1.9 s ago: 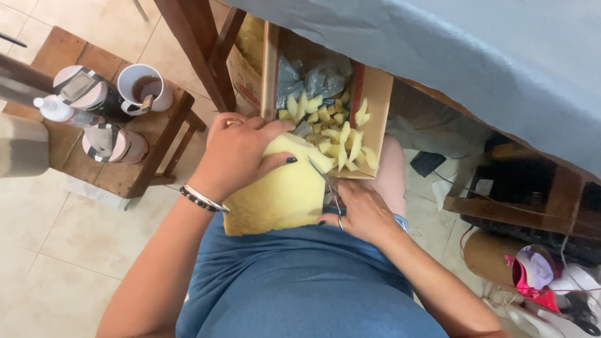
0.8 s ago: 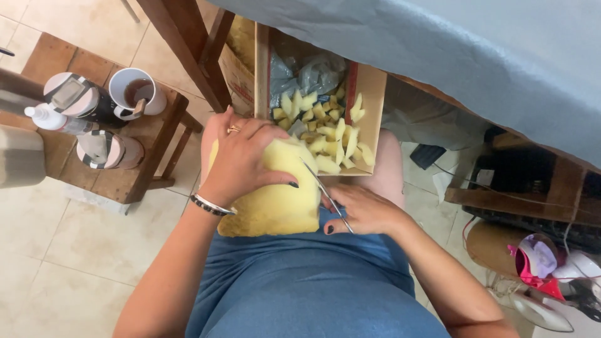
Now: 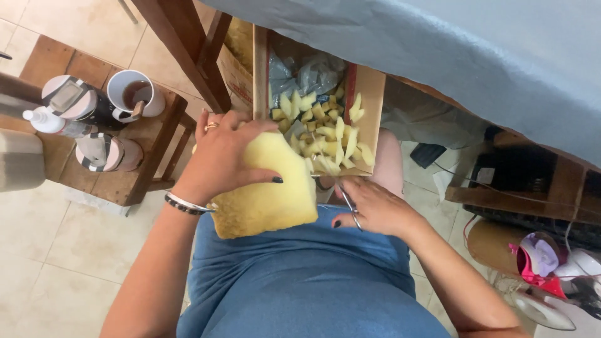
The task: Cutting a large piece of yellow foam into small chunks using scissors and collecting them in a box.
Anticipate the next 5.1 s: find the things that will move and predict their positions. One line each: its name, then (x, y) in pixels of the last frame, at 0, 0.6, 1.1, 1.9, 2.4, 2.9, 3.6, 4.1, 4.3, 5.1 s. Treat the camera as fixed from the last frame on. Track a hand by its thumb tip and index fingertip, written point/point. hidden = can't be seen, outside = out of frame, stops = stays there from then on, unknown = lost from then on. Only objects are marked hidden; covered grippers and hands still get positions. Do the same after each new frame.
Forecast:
large yellow foam piece: (264, 186) (264, 189) (268, 186) (268, 188) (262, 190) (263, 189) (285, 173) (282, 181) (280, 181) (274, 177)
metal scissors: (344, 194) (314, 187) (324, 188) (332, 171) (312, 191) (318, 178) (364, 138) (356, 174) (337, 184) (337, 175)
left hand: (281, 183)/(277, 127) (284, 175)/(278, 135) (285, 175)/(280, 127) (288, 179)/(285, 126) (272, 178)/(261, 138) (273, 162)/(262, 132) (281, 179)/(258, 127) (321, 189)/(297, 134) (318, 191)/(297, 134) (315, 209)/(317, 150)
right hand: (328, 225)/(341, 198) (303, 219)/(325, 208) (316, 224)/(334, 199) (322, 204)/(338, 197) (309, 238)/(324, 200) (313, 211)/(324, 209) (328, 172)/(337, 151) (340, 205)/(353, 187) (328, 224)/(345, 204) (328, 202)/(340, 202)

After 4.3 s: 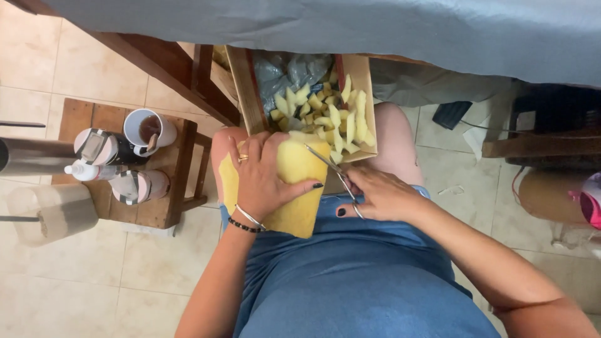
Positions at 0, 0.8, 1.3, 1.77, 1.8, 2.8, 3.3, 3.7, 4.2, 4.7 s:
large yellow foam piece: (280, 183) (273, 180) (271, 183) (273, 181) (272, 181) (266, 186) (265, 189) (268, 188) (271, 189) (266, 185)
left hand: (318, 185)/(285, 135) (322, 202)/(306, 146) (303, 204)/(297, 154) (311, 199)/(307, 149) (310, 199)/(306, 150) (306, 203)/(293, 153) (301, 211)/(291, 158) (302, 208)/(294, 155) (308, 214)/(301, 177) (311, 215)/(305, 177)
right hand: (336, 214)/(352, 191) (335, 192)/(348, 190) (333, 207)/(339, 189) (340, 196)/(355, 190) (341, 197)/(356, 189) (341, 193)/(355, 189) (334, 211)/(343, 194) (332, 205)/(344, 202) (339, 211)/(355, 185) (332, 197)/(350, 187)

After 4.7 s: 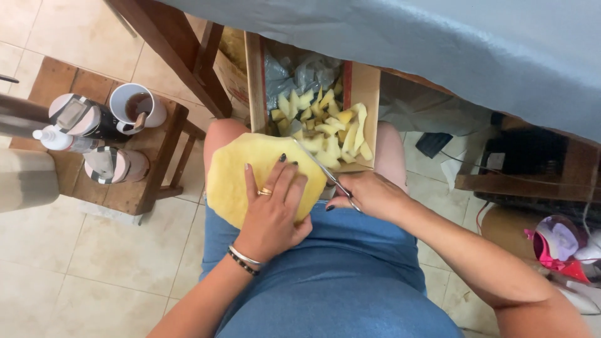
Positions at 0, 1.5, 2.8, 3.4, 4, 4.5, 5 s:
large yellow foam piece: (263, 180) (258, 182) (248, 163) (266, 169) (253, 168) (270, 179) (273, 185)
metal scissors: (331, 177) (346, 173) (339, 183) (334, 182) (344, 185) (336, 177) (340, 189)
left hand: (303, 217)/(305, 178) (273, 234)/(283, 190) (228, 185)/(201, 160) (250, 200)/(224, 170) (236, 199)/(218, 169) (250, 213)/(230, 177) (254, 214)/(239, 178)
right hand: (326, 202)/(343, 195) (362, 183)/(355, 211) (330, 224)/(340, 209) (323, 215)/(337, 213) (346, 216)/(344, 217) (327, 200)/(337, 205) (338, 225)/(339, 207)

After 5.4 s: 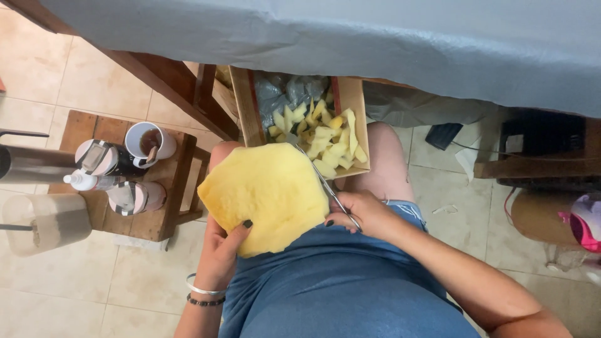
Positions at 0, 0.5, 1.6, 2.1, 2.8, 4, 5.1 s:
large yellow foam piece: (266, 197) (268, 204) (274, 205) (272, 203) (282, 205) (276, 209) (290, 223)
metal scissors: (330, 190) (330, 198) (333, 202) (347, 198) (337, 206) (341, 202) (335, 199)
left hand: (246, 226)/(235, 198) (252, 232)/(247, 206) (249, 226)/(245, 195) (242, 219)/(243, 195) (253, 215)/(257, 192) (259, 202)/(270, 176) (291, 189)/(292, 176)
right hand: (325, 220)/(337, 220) (326, 235)/(336, 213) (329, 234)/(346, 223) (349, 231)/(352, 218) (325, 236)/(342, 231) (341, 240)/(346, 213) (335, 245)/(340, 206)

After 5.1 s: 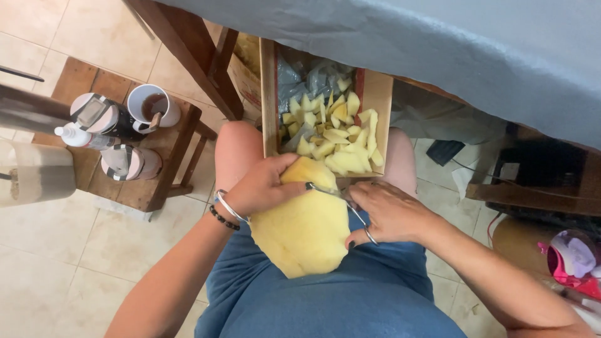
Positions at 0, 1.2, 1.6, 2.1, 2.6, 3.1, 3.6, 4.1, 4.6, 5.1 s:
large yellow foam piece: (300, 220) (314, 219) (315, 213) (317, 214) (320, 219) (325, 221) (319, 219) (320, 224) (312, 217) (313, 211)
metal scissors: (347, 201) (357, 189) (361, 183) (370, 177) (366, 186) (372, 188) (368, 183) (362, 196) (385, 186) (356, 184)
left hand: (307, 184)/(309, 171) (320, 182)/(313, 185) (318, 175)/(319, 161) (322, 183)/(324, 169) (330, 186)/(329, 174) (337, 186)/(338, 177) (327, 181)/(330, 172) (334, 194)/(332, 186) (330, 190)/(323, 171) (325, 179)/(325, 171)
right hand: (343, 249)/(351, 209) (360, 233)/(367, 198) (365, 218)/(382, 202) (388, 222)/(381, 185) (372, 223)/(391, 200) (381, 229)/(387, 199) (388, 217)/(397, 197) (370, 240)/(377, 198) (380, 222)/(390, 201) (358, 225)/(373, 201)

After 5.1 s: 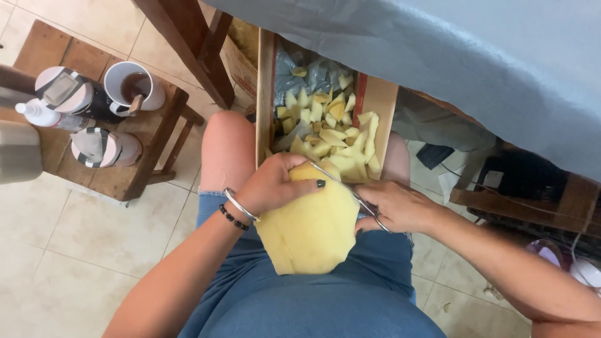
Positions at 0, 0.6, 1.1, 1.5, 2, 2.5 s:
large yellow foam piece: (306, 219) (293, 200) (351, 204) (461, 213) (425, 199) (389, 188)
metal scissors: (352, 192) (378, 174) (418, 220) (528, 283) (488, 261) (457, 244)
left hand: (322, 186)/(322, 176) (274, 156)/(274, 139) (309, 162)/(316, 146) (343, 175)/(336, 159) (273, 93)/(274, 91) (248, 152)/(248, 153)
right hand: (351, 235)/(368, 210) (377, 215)/(380, 199) (369, 254)/(381, 225) (445, 263)/(472, 241) (422, 254)/(436, 226) (392, 244)/(407, 217)

